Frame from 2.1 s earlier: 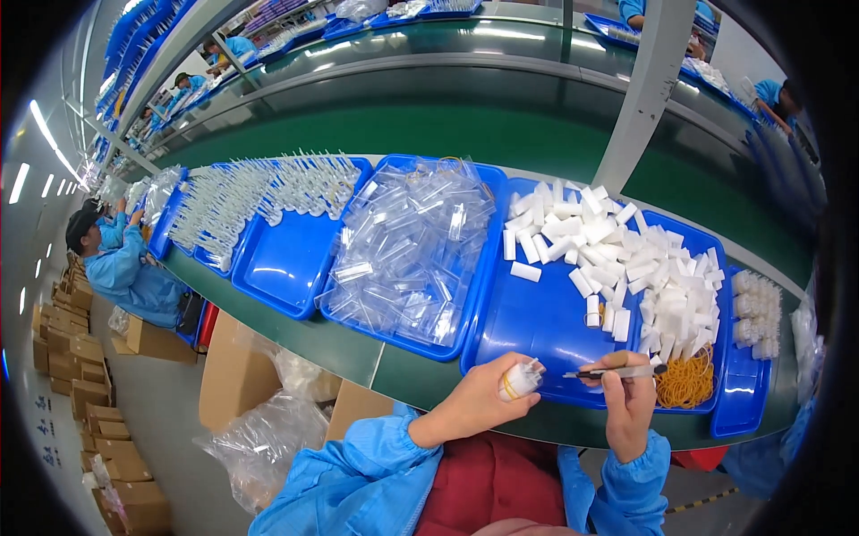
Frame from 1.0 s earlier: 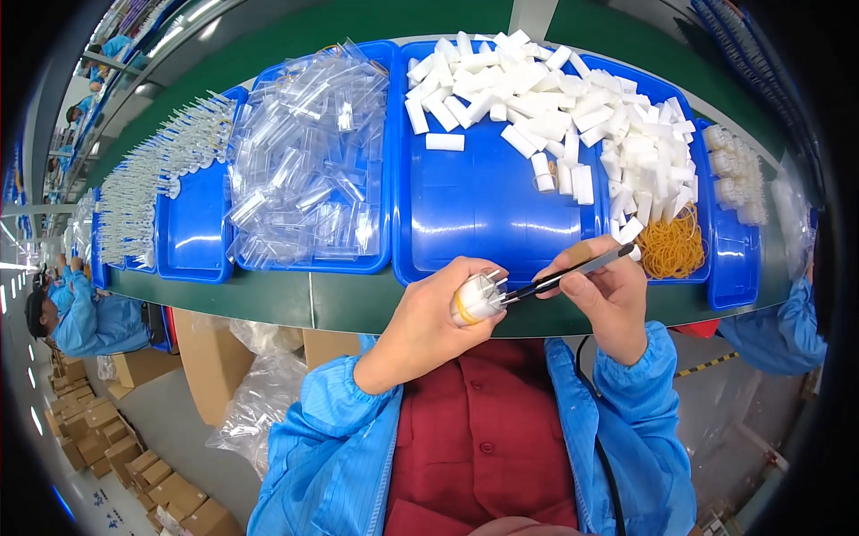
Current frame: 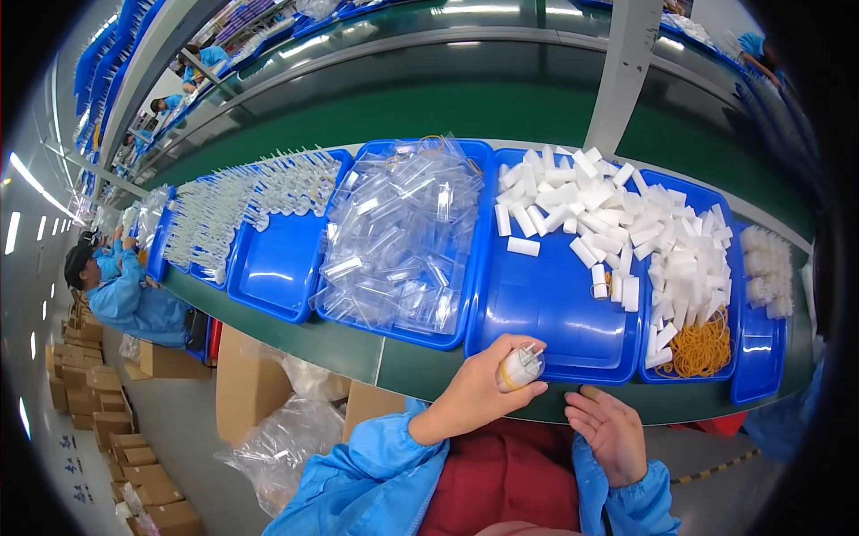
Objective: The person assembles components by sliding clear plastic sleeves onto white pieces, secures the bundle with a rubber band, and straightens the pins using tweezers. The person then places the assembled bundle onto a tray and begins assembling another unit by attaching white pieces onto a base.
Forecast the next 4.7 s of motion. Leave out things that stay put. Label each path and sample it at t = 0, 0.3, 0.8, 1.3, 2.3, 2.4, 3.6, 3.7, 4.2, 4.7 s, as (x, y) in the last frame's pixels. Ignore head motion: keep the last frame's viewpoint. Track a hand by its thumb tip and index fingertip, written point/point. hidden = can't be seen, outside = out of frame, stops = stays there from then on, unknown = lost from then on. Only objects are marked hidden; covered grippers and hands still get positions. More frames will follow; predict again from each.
rubber-banded white bundle: (519, 367) (533, 362) (535, 375) (544, 384) (769, 318) (767, 315) (757, 289) stops
left hand: (542, 387)/(540, 345) (550, 387)/(543, 322) (525, 403)/(534, 334) (528, 407)/(547, 352) (510, 351)/(521, 312) (513, 352)/(524, 312) (512, 359)/(519, 320) (523, 362)/(533, 324) (466, 356)/(463, 328) (366, 314)/(356, 300)
right hand: (607, 395)/(587, 390) (554, 409)/(576, 365) (539, 406)/(556, 338) (548, 392)/(549, 340) (768, 322)/(783, 319) (766, 317)/(782, 314) (739, 308)/(744, 302) (688, 308)/(695, 294) (576, 303)/(573, 275) (565, 323)/(555, 302)

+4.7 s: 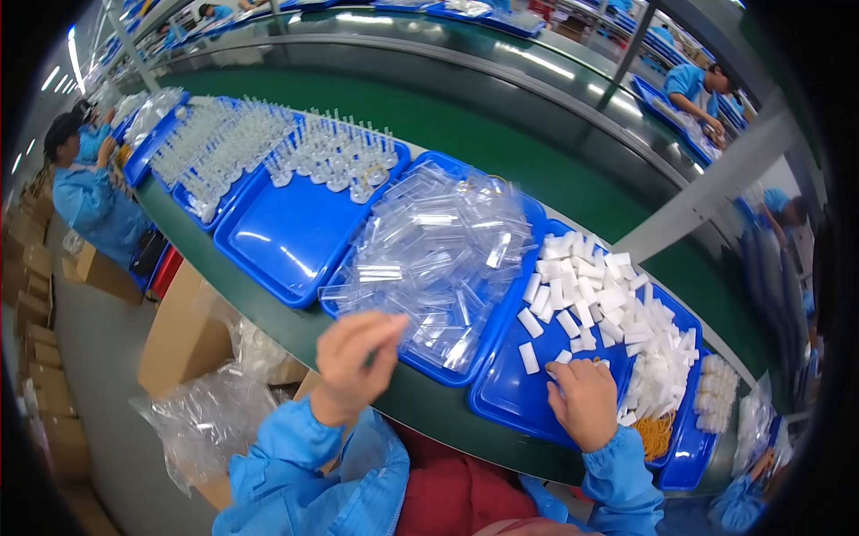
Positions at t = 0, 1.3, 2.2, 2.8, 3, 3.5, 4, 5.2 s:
white base with pins: hidden (336, 259) (511, 428) (502, 419) (498, 413) (512, 427) (492, 415) (505, 430)
white plastic piece: hidden (558, 375) (554, 400) (521, 399) (516, 393) (530, 412) (503, 393) (517, 408)
white plastic piece: hidden hidden (577, 366) (563, 364) (562, 369) (558, 385) (516, 397) (528, 417)
left hand: (395, 328)/(402, 314) (345, 274)/(333, 252) (507, 437)/(509, 414) (491, 419)/(514, 404) (486, 414)/(513, 401) (501, 430)/(527, 418) (483, 418)/(492, 405) (490, 434)/(514, 427)
right hand: (554, 387)/(554, 367) (560, 371)/(561, 353) (579, 389)/(572, 373) (561, 369)/(571, 352) (548, 385)/(551, 369) (570, 373)/(563, 364) (555, 366)/(554, 353) (574, 357)/(562, 359)

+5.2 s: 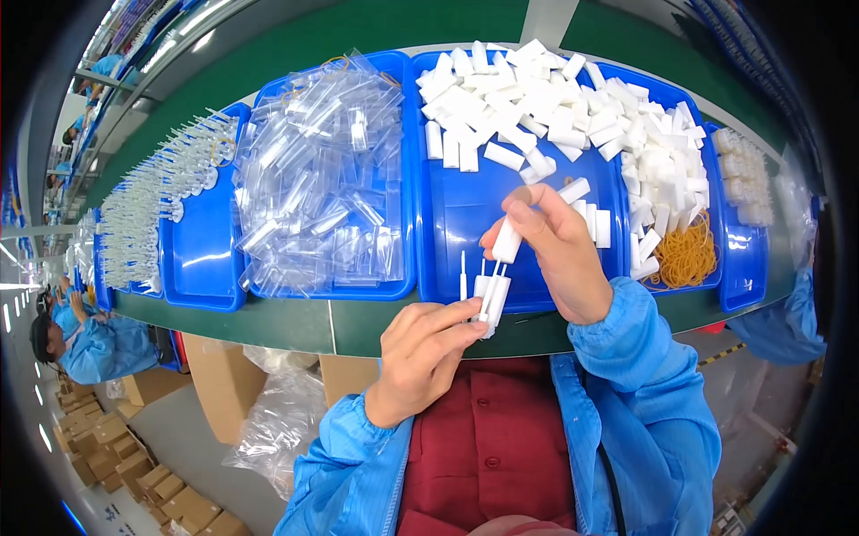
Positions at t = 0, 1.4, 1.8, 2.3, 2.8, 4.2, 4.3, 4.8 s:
white base with pins: (479, 326) (463, 308) (482, 296) (479, 312) (460, 300) (485, 313) (483, 300) (470, 290)
white plastic piece: (495, 301) (479, 285) (508, 273) (502, 291) (475, 272) (504, 289) (503, 281) hidden
white plastic piece: (507, 239) (452, 279) (466, 263) (465, 281) (444, 267) (471, 278) (469, 271) (472, 252)
white plastic piece: hidden (533, 207) (502, 201) (507, 247) hidden (506, 242) (497, 260) hidden
left hand: (469, 335)/(482, 322) (462, 315)/(466, 303) (467, 322)/(498, 301) (465, 330)/(493, 315) (461, 305)/(451, 295) (476, 331)/(497, 313) (474, 324)/(494, 306) (464, 309)/(452, 287)
right hand: (516, 200)/(507, 208) (555, 193)/(541, 178) (510, 175)/(477, 169) (514, 224)/(487, 213) (505, 249)/(482, 226) (506, 222)/(498, 213) (499, 246)/(497, 227) (497, 283)/(503, 261)

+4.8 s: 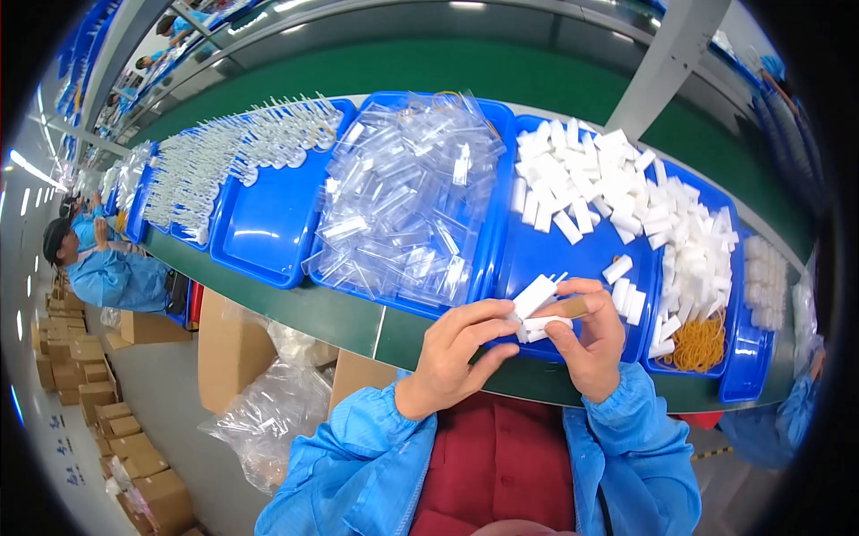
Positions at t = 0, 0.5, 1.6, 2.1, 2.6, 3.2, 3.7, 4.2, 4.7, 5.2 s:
white base with pins: (522, 328) (522, 339) (512, 332) (480, 321) (474, 311) (477, 313) (482, 318) (482, 321) (480, 318) (477, 314)
white plastic piece: (533, 296) (537, 313) (526, 309) (489, 302) (484, 294) (485, 298) (494, 305) (494, 307) (490, 304) (484, 299)
yellow rubber band: hidden hidden (440, 98) (440, 98) (440, 98) (440, 98) (440, 98) (440, 98) (448, 96) (544, 229)
left hand: (510, 344)/(512, 320) (521, 361)/(519, 317) (529, 359)/(535, 328) (500, 339)/(496, 315) (493, 332)/(490, 308) (494, 335)/(492, 310) (498, 343)/(500, 317) (497, 344)/(500, 320) (496, 341)/(496, 317) (492, 335)/(489, 309)
right hand: (545, 328)/(556, 310) (535, 357)/(544, 337) (543, 351)/(549, 334) (441, 135)/(442, 87) (455, 237)/(446, 185) (434, 117)/(416, 113) (484, 106)/(480, 90) (468, 93)/(469, 87) (472, 106)/(470, 99) (589, 225)/(584, 209)

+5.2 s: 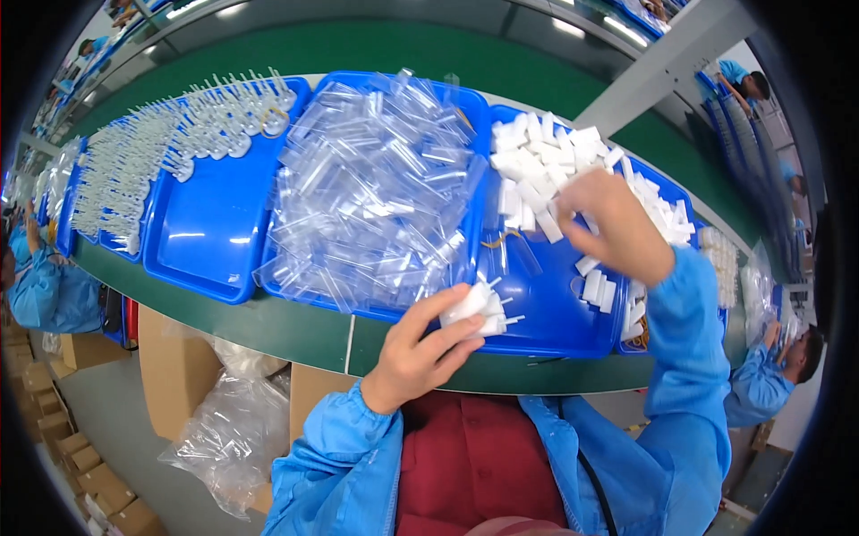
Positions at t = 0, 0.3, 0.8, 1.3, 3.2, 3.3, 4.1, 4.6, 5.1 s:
white base with pins: (462, 319) (471, 318) (502, 334) (521, 337) (480, 340) (479, 341) (473, 316) (506, 321) (499, 329)
white plastic piece: (468, 303) (472, 296) (509, 307) (527, 313) (484, 316) (484, 317) (478, 287) (512, 294) (510, 303)
clear plastic sleeve: (526, 255) (529, 254) (605, 290) (580, 321) (507, 343) (506, 342) (506, 319) hidden hidden
clear plastic sleeve: hidden hidden (492, 279) (492, 279) (492, 279) (495, 279) (568, 274) (545, 307) (544, 324)
yellow rubber band: (529, 230) (576, 328) (576, 328) (576, 328) (576, 328) (576, 328) (576, 328) hidden hidden
left hand: (476, 339)/(479, 315) (483, 334)/(486, 313) (509, 351)/(511, 323) (525, 352)/(527, 327) (491, 363)/(495, 335) (489, 362)/(492, 335) (482, 330)/(482, 304) (512, 334)/(513, 308) (513, 333)/(515, 315)
right hand: (571, 225)/(568, 209) (538, 266)/(541, 247) (588, 293)/(593, 252) (558, 331)/(571, 297) (544, 316)/(539, 297) (533, 310)/(525, 291) (580, 285)/(563, 249) (565, 307)/(580, 273) (539, 332)/(558, 305)

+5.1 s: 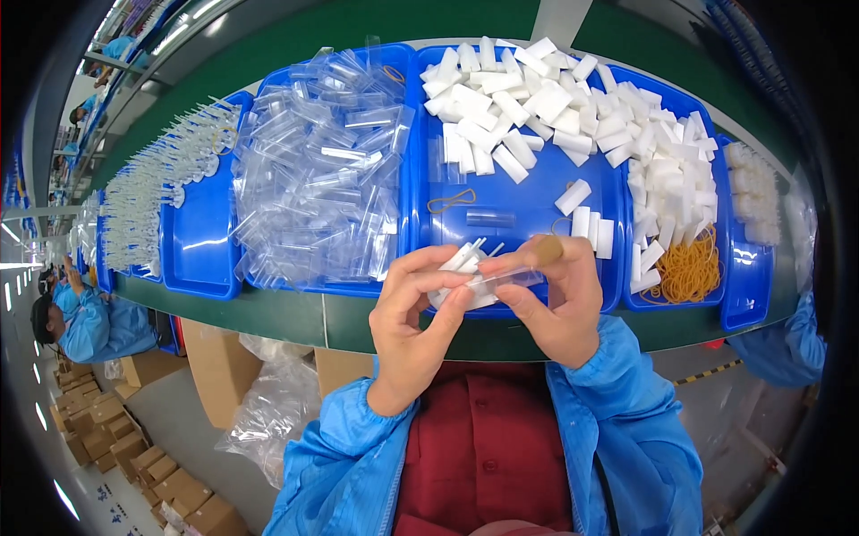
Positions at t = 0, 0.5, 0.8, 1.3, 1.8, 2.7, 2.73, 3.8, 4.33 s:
white base with pins: (448, 291) (462, 291) (465, 303) (473, 315) (463, 314) (441, 297) (443, 297) (455, 302) (476, 320)
white plastic piece: (459, 260) (469, 266) (476, 268) (486, 283) (477, 281) (451, 268) (453, 266) (462, 275) (491, 289)
clear plastic sleeve: (507, 279) (509, 281) (503, 300) (502, 310) (485, 316) (463, 297) (465, 296) hidden hidden
clear plastic sleeve: (490, 218) (490, 218) (490, 218) (490, 218) (490, 218) (514, 249) (513, 252) (512, 291) (507, 312)
left hand: (468, 293)/(466, 272) (481, 308)/(479, 277) (464, 320)/(463, 294) (476, 330)/(476, 299) (473, 329)/(477, 299) (465, 316)/(457, 284) (466, 315)/(459, 282) (475, 314)/(475, 291) (472, 334)/(467, 311)
right hand: (497, 290)/(517, 255) (510, 283)/(524, 261) (514, 305)/(529, 271) (512, 316)/(519, 274) (496, 322)/(506, 298) (533, 240)/(516, 193) (533, 245)/(518, 199) (515, 297)/(522, 265) (524, 310)/(530, 275)

